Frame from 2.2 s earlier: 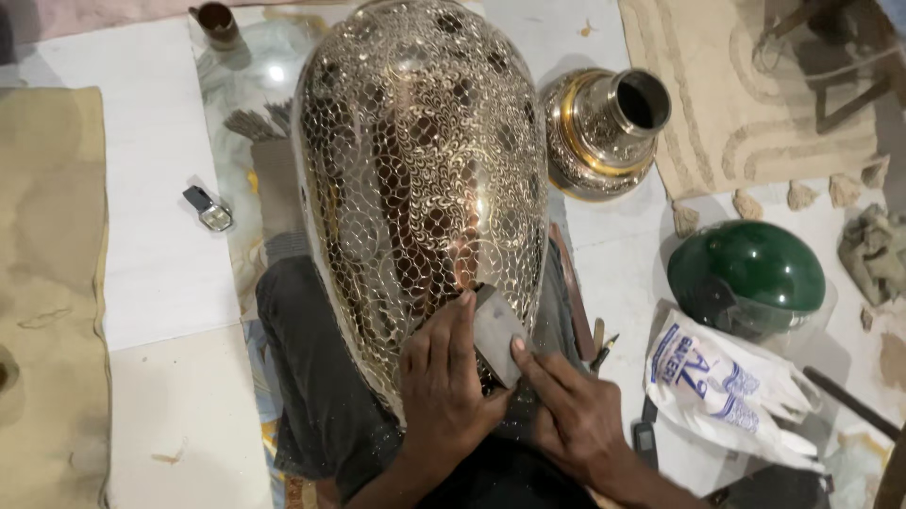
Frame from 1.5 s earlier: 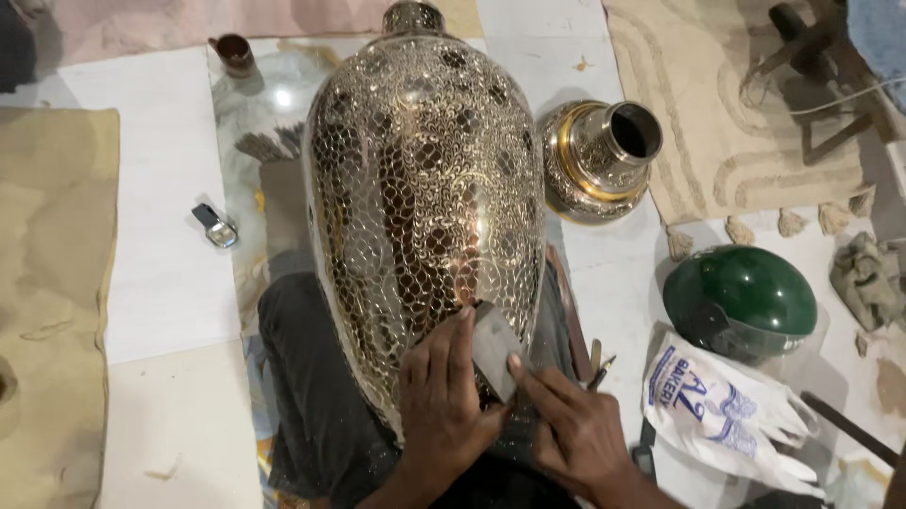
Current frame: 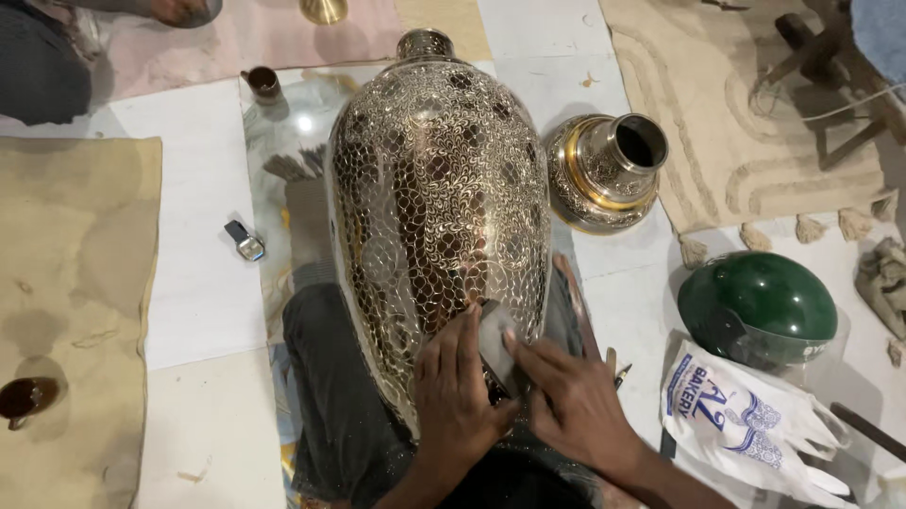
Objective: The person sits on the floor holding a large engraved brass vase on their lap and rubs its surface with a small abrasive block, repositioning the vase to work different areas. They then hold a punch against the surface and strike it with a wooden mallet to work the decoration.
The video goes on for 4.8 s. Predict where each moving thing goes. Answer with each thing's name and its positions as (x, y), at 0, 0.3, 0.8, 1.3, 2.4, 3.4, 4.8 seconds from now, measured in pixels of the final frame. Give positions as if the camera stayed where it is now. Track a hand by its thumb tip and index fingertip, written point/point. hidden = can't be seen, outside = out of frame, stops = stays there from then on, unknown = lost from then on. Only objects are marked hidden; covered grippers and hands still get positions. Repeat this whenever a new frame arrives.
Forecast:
gray abrasive stone block: (500, 346) (476, 321) stops
left hand: (534, 393)/(469, 313) (514, 369)/(448, 284) (518, 356)/(443, 275) (509, 365)/(442, 278) (510, 353)/(441, 280) (502, 346)/(461, 289) (515, 358)/(468, 292)
right hand: (546, 400)/(513, 340) (534, 376)/(510, 324) (536, 373)/(499, 307) (530, 363)/(493, 303) (524, 364)/(493, 304) (510, 349)/(496, 333) (526, 341)/(515, 326)

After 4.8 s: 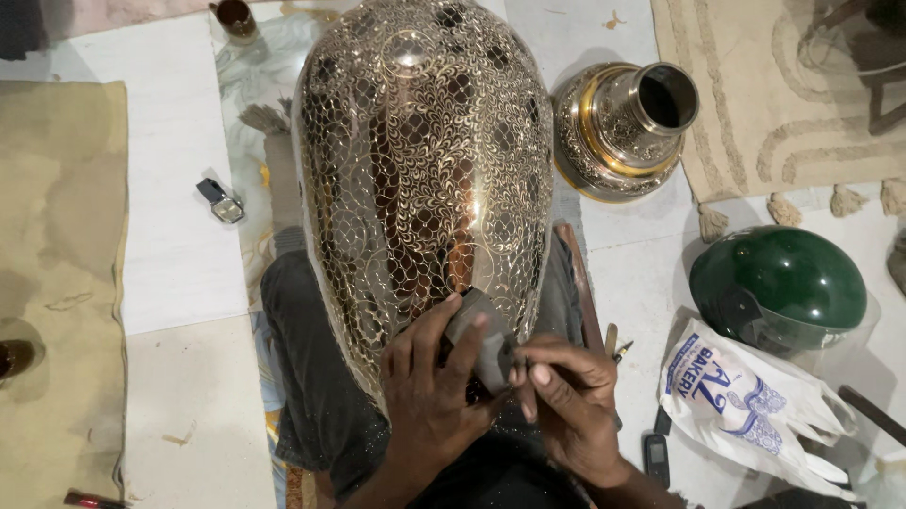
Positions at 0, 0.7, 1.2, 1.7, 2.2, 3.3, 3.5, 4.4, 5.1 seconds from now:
left hand: (527, 383)/(477, 316) (502, 383)/(453, 304) (515, 381)/(450, 301) (498, 361)/(447, 295) (513, 376)/(446, 295) (521, 377)/(447, 295) (518, 387)/(450, 297) (519, 375)/(447, 294) (521, 378)/(444, 294)
right hand: (541, 370)/(529, 354) (536, 397)/(506, 334) (522, 392)/(503, 336) (528, 395)/(504, 329) (523, 389)/(501, 327) (531, 386)/(505, 324) (526, 386)/(505, 320) (531, 394)/(507, 331) (526, 393)/(507, 333)

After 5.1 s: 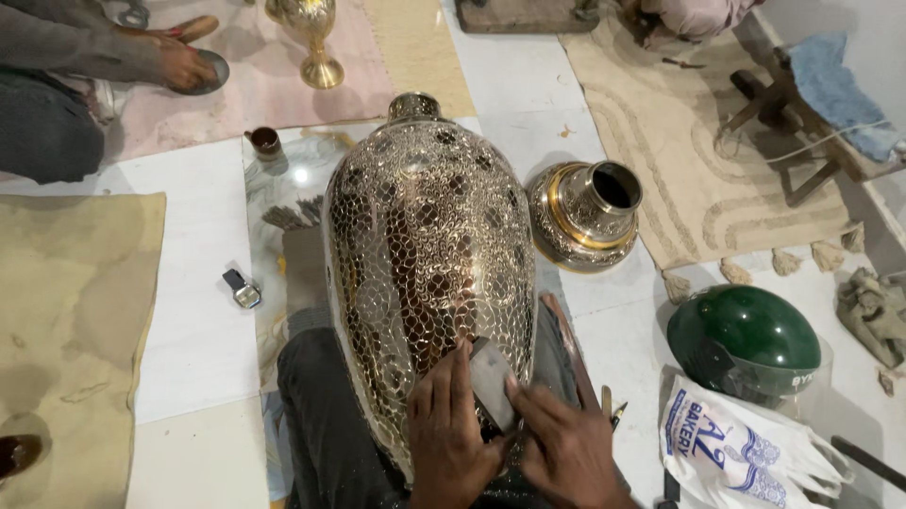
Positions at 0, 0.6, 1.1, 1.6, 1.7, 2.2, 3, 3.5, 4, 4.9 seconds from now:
left hand: (528, 416)/(454, 345) (514, 426)/(457, 344) (526, 428)/(457, 346) (520, 422)/(489, 367) (504, 406)/(492, 366) (533, 425)/(464, 350) (509, 412)/(462, 350) (506, 420)/(462, 347) (509, 416)/(462, 343) (515, 419)/(462, 340)
right hand: (533, 435)/(511, 378) (530, 424)/(506, 370) (538, 426)/(508, 371) (489, 389)/(465, 368) (498, 406)/(468, 392) (557, 401)/(533, 376) (537, 419)/(512, 380) (535, 432)/(504, 377) (547, 427)/(509, 376) (537, 425)/(504, 370)

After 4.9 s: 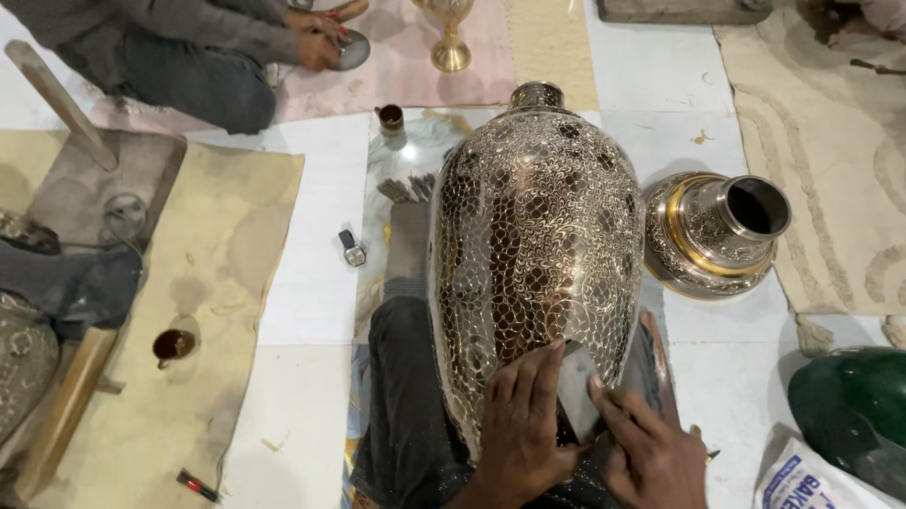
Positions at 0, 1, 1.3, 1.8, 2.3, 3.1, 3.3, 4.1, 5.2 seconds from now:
left hand: (594, 436)/(554, 341) (584, 441)/(553, 344) (613, 440)/(551, 343) (603, 432)/(551, 342) (606, 431)/(552, 343) (598, 429)/(554, 339) (612, 441)/(549, 343) (604, 432)/(550, 342) (610, 427)/(549, 341)

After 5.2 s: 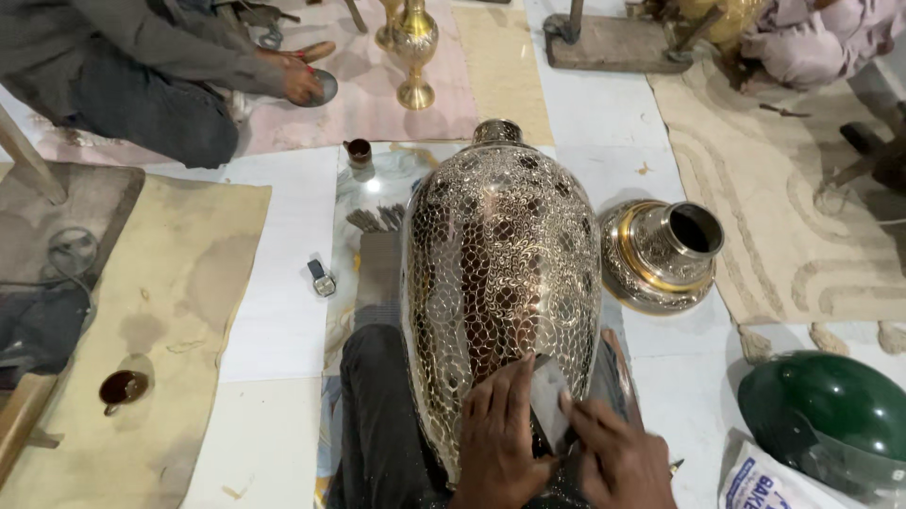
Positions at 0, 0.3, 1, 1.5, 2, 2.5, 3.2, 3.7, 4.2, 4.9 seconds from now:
thin metal engraving punch: hidden hidden hidden hidden hidden hidden (582, 405) (588, 416) (620, 420) (609, 442)
left hand: (580, 438)/(520, 358) (575, 430)/(521, 356) (571, 439)/(517, 358) (565, 431)/(518, 355) (550, 428)/(530, 378) (570, 454)/(509, 366) (575, 449)/(512, 365) (576, 450)/(513, 365) (581, 456)/(513, 365) (568, 447)/(522, 366)
right hand: (597, 447)/(569, 392) (586, 446)/(562, 403) (589, 448)/(562, 400) (585, 445)/(554, 389) (532, 416)/(509, 400) (597, 435)/(565, 408) (594, 419)/(577, 379) (611, 427)/(585, 385) (636, 425)/(617, 401) (588, 445)/(584, 417)

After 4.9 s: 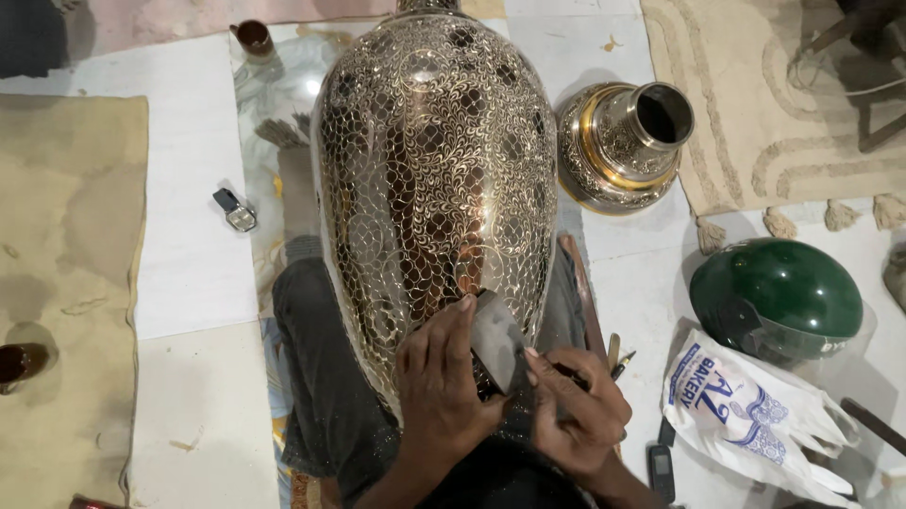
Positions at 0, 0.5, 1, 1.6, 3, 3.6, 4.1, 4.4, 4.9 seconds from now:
thin metal engraving punch: (562, 370) (557, 377) (557, 379) (562, 383) (557, 377) (546, 342) (561, 381) (548, 346) (558, 390)
left hand: (520, 375)/(463, 301) (519, 381)/(470, 308) (521, 383)/(469, 310) (525, 385)/(471, 315) (521, 387)/(467, 309) (519, 377)/(462, 304) (518, 385)/(468, 307) (526, 394)/(470, 308) (526, 380)/(467, 302)
right hand: (541, 374)/(536, 348) (538, 376)/(530, 352) (537, 377)/(532, 356) (538, 378)/(533, 363) (561, 381)/(537, 353) (549, 391)/(533, 346) (560, 381)/(539, 346) (544, 395)/(530, 354) (545, 379)/(535, 344)

